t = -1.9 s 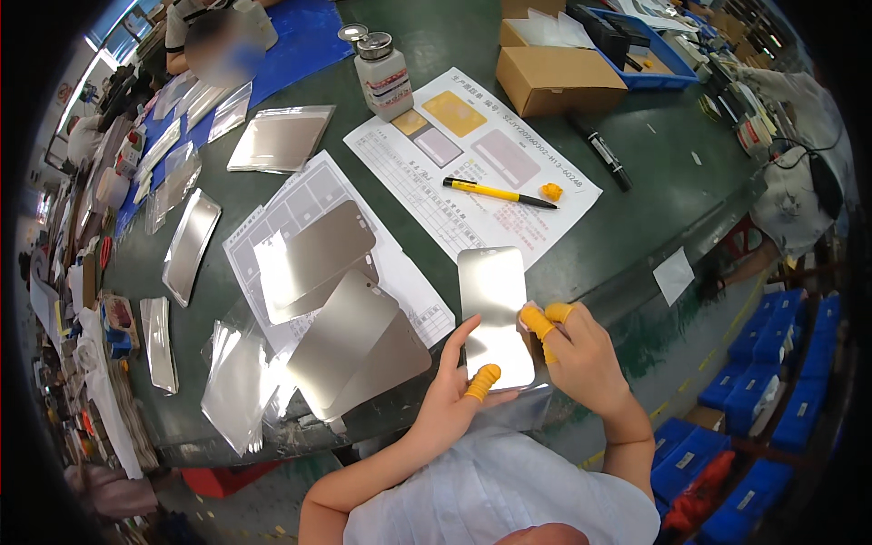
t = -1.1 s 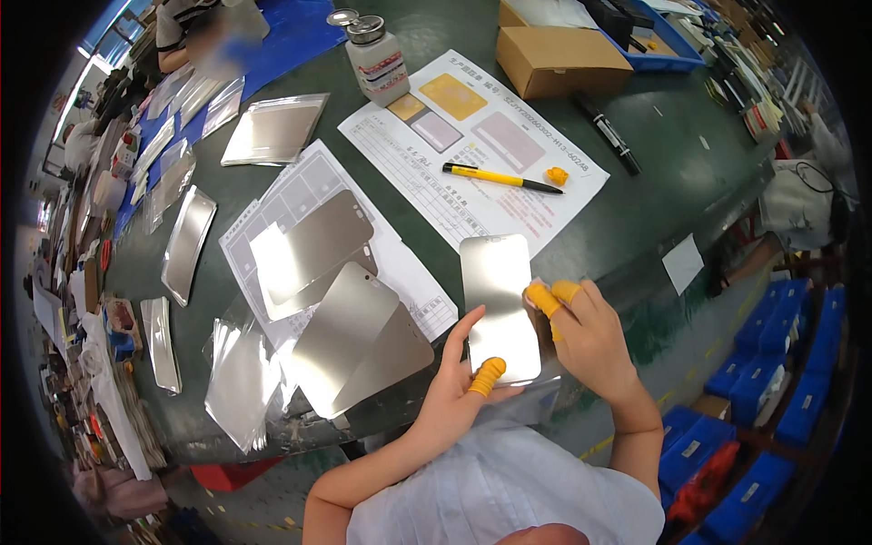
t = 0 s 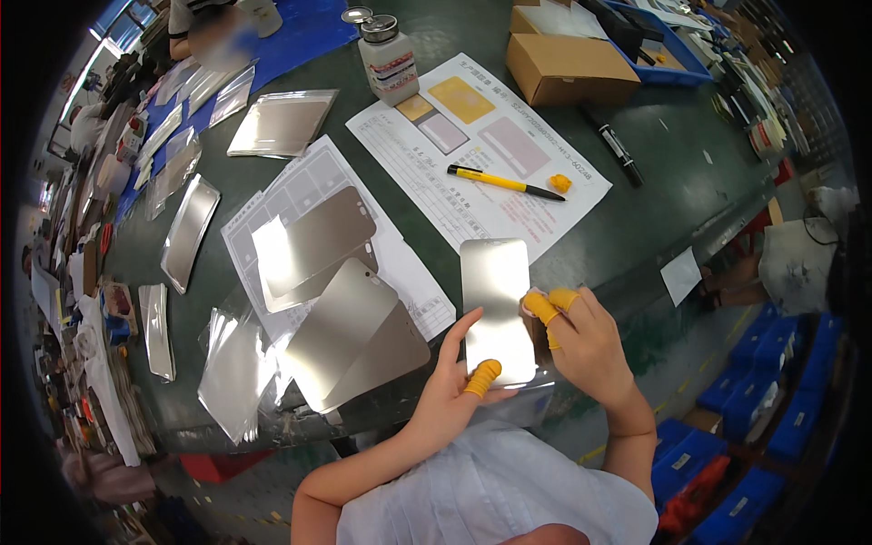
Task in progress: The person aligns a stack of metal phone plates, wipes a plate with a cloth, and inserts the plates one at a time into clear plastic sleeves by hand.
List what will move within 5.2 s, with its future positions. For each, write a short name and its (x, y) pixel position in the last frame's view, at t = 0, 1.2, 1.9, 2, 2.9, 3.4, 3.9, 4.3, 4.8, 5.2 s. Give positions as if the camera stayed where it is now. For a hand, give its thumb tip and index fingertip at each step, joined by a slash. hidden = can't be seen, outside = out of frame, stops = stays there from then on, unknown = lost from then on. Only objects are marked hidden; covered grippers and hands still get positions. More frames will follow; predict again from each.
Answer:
pink wiping cloth: (531, 300) (533, 270) (614, 263) stops
metal phone plate: (497, 311) (500, 309) (512, 329) (516, 337) (563, 372) (547, 368) (430, 407) (419, 418) (394, 395) (324, 308)
clear plastic sleeve: (523, 402) (523, 401) (524, 414) (518, 419) (447, 399) (440, 405) (424, 414) (410, 429) (390, 401) (323, 312)
left hand: (493, 377)/(480, 313) (496, 369)/(481, 311) (487, 398)/(476, 333) (487, 406)/(460, 335) (405, 402)/(410, 377) (416, 417)/(416, 380) (405, 408)/(421, 387) (395, 401)/(416, 378) (357, 403)/(366, 368) (260, 416)/(223, 371)
right hand: (549, 325)/(545, 305) (554, 295)/(542, 270) (570, 280)/(568, 237) (549, 291)/(547, 247) (593, 278)/(573, 235) (641, 336)/(664, 286) (498, 348)/(498, 301) (467, 403)/(463, 371) (446, 356)/(445, 292) (366, 267)/(356, 205)

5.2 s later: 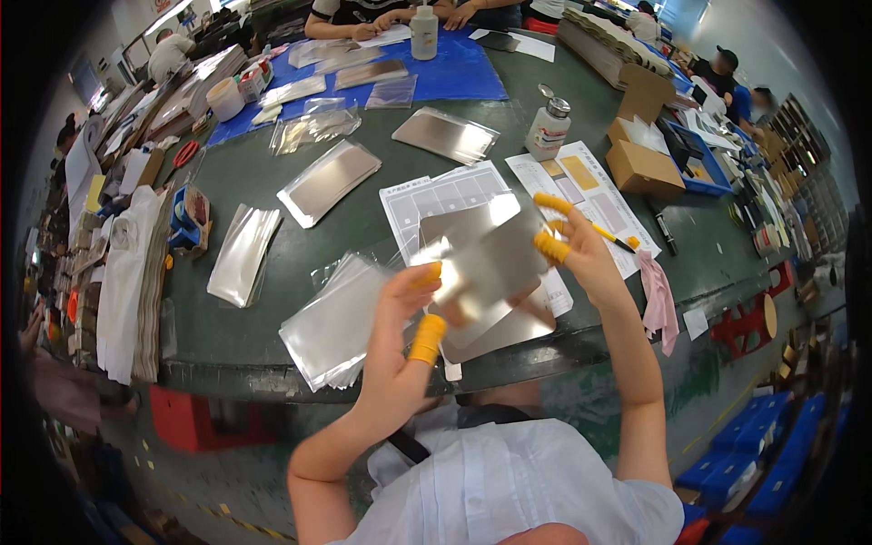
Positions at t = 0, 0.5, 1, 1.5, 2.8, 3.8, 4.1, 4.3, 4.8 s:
metal phone plate: (493, 268) (463, 228) stops
metal phone plate: (481, 295) (481, 295) (480, 294) (508, 292) (562, 299) (556, 318) (537, 317) (495, 339) (468, 306)
clear plastic sleeve: (490, 271) (463, 228) stops
clear plastic sleeve: hidden (341, 317) (341, 317) (355, 313) (480, 351) (480, 380) (491, 362) (487, 350) (466, 309)
left hand: (441, 328)/(440, 271) (574, 464)/(569, 450) (545, 449)/(562, 402) (329, 301)/(329, 274) (444, 325)/(447, 318) (480, 354)/(491, 338) (479, 338)/(492, 324) (479, 317)/(494, 307) (403, 303)/(410, 262)
right hand: (538, 247)/(533, 209) (508, 213)/(513, 185) (520, 275)/(535, 240) (557, 260)/(548, 240) (630, 305)/(635, 270) (615, 294)/(612, 263) (588, 297)/(587, 266) (538, 344)/(538, 294) (521, 264)/(511, 236)

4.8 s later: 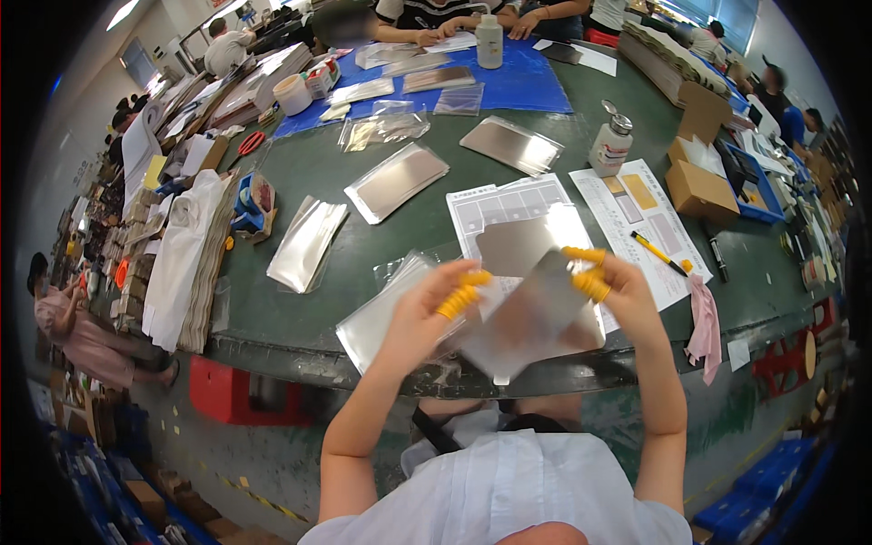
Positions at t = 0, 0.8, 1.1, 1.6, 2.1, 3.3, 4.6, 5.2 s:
metal phone plate: (526, 316) (530, 247) (530, 247) (530, 247) (530, 247) (530, 247) (530, 247) hidden
metal phone plate: (548, 326) (545, 329) (550, 328) (566, 333) (580, 300) (603, 294) (582, 303) (556, 307)
clear plastic sleeve: (523, 319) (530, 247) (530, 247) (530, 247) (530, 247) (530, 247) (530, 247) hidden
clear plastic sleeve: (386, 313) (414, 314) (408, 307) (400, 305) (412, 304) (409, 309) (488, 342) (539, 312)
left hand: (464, 306)/(475, 268) (371, 305)/(378, 285) (363, 297)/(371, 274) (351, 290)/(348, 264) (399, 287)/(393, 260) (372, 274)/(372, 257) (491, 323)/(508, 306) (547, 286)/(565, 270)
right hand: (580, 280)/(573, 252) (595, 337)/(613, 311) (602, 337)/(613, 318) (622, 321)/(617, 303) (643, 302)/(638, 285) (667, 307)/(664, 287) (656, 297)/(655, 274) (610, 318)/(618, 289)

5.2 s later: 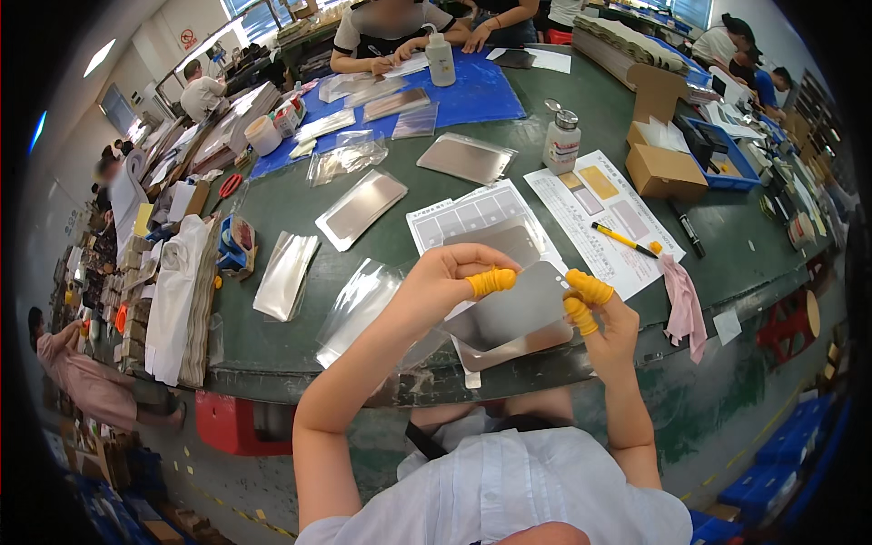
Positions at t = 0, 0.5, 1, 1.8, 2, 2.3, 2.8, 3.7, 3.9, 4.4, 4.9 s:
metal phone plate: (507, 307) (497, 273) (505, 267) (505, 267) (505, 267) (505, 267) (505, 267) (505, 267) hidden hidden hidden
metal phone plate: (518, 346) (512, 330) (529, 334) (544, 319) (567, 304) (591, 313) (575, 316) (513, 334) (506, 320) (498, 269) (500, 264)
metal phone plate: hidden hidden (490, 320) (490, 320) (490, 320) (490, 320) (490, 320) hidden hidden (516, 328) (541, 322)
clear plastic sleeve: (493, 313) (495, 274) (505, 267) (505, 267) (505, 267) (505, 267) (505, 267) (505, 267) hidden hidden hidden
clear plastic sleeve: hidden hidden (378, 328) (383, 329) (421, 349) (476, 370) (478, 370) (497, 343) (500, 325) (496, 271) (500, 264)
left hand: (494, 287)/(511, 269) (498, 233)/(510, 207) (356, 313)/(346, 285) (336, 304)/(337, 288) (406, 319)/(404, 309) (471, 357)/(472, 331) (473, 355)/(477, 333) (509, 306)/(523, 302) (516, 277)/(533, 274) (478, 241)/(493, 215) (334, 320)/(332, 294)
right hand: (567, 310)/(570, 280) (553, 335)/(581, 296) (582, 327)/(599, 295) (606, 320)/(608, 297) (628, 314)/(631, 291) (656, 321)/(666, 293) (639, 321)/(650, 293) (561, 333)/(568, 306) (560, 331)/(569, 304) (565, 331)/(579, 312) (598, 314)/(596, 290)

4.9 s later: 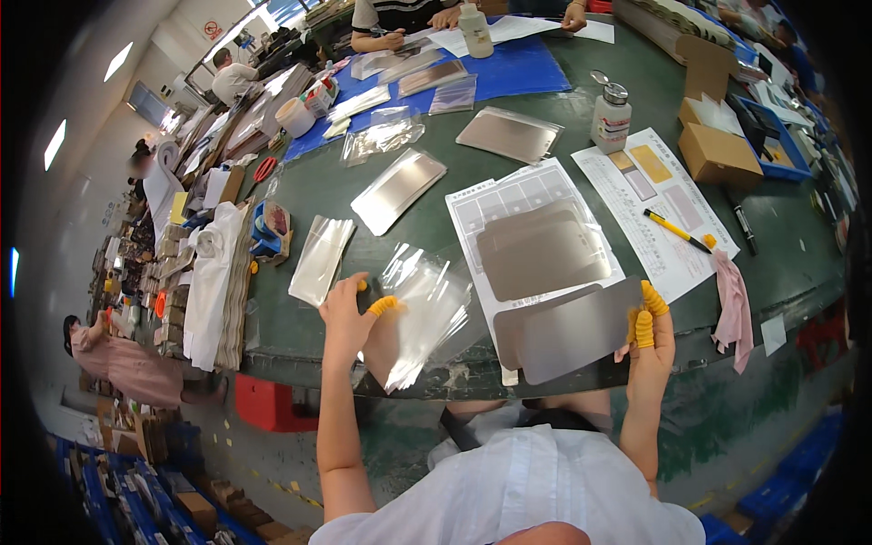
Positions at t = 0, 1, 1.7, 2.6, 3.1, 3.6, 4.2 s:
metal phone plate: (582, 331) (564, 325) (648, 332) (606, 333) (560, 345) (573, 338) (549, 271)
clear plastic sleeve: (413, 317) (489, 362) (510, 375) (505, 372) (530, 357) (558, 345) (545, 273)
left hand: (370, 305)/(368, 280) (480, 322)/(491, 298) (505, 368)/(512, 336) (515, 349)/(532, 337) (517, 345)/(540, 329) (553, 317)/(564, 318) (547, 240)/(563, 225)
right hand: (644, 314)/(644, 287) (628, 323)/(634, 293) (702, 342)/(720, 317) (665, 325)/(674, 297) (611, 340)/(621, 304) (618, 338)/(633, 302) (608, 316)/(627, 287)

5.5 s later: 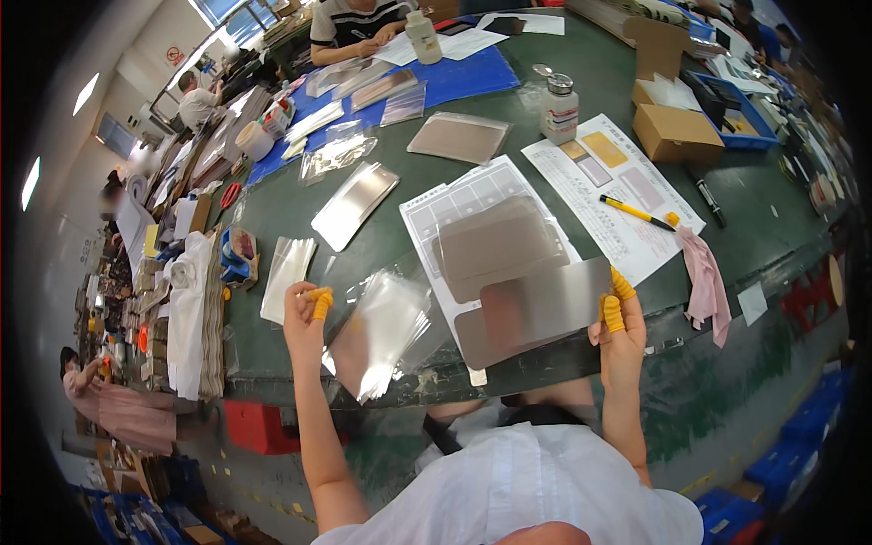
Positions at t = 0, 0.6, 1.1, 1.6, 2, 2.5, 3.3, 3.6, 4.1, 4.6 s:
metal phone plate: (546, 302) (558, 305) (607, 309) (547, 328) (511, 342) (494, 257) (513, 235) stops
metal phone plate: (474, 337) (474, 337) (474, 337) (474, 337) (474, 337) (474, 337) (528, 319) (548, 316) (554, 317) (563, 314)
clear plastic sleeve: (365, 331) (424, 347) (464, 373) (464, 375) (496, 351) (491, 260) (513, 235) stops
left hand: (324, 303)/(319, 289) (412, 320)/(405, 308) (458, 367)/(468, 342) (468, 359)/(485, 340) (485, 330)/(503, 324) (485, 229)/(497, 218) (349, 324)/(346, 305) (331, 316)/(334, 296) (323, 302)/(322, 280) (339, 297)/(329, 279)
right hand: (613, 299)/(611, 273) (622, 302)/(623, 275) (662, 311)/(674, 284) (607, 313)/(609, 284) (566, 334)/(572, 299) (567, 309)/(590, 280) (595, 306)/(601, 278) (616, 307)/(616, 282) (619, 307)/(621, 281) (627, 306)/(627, 283)

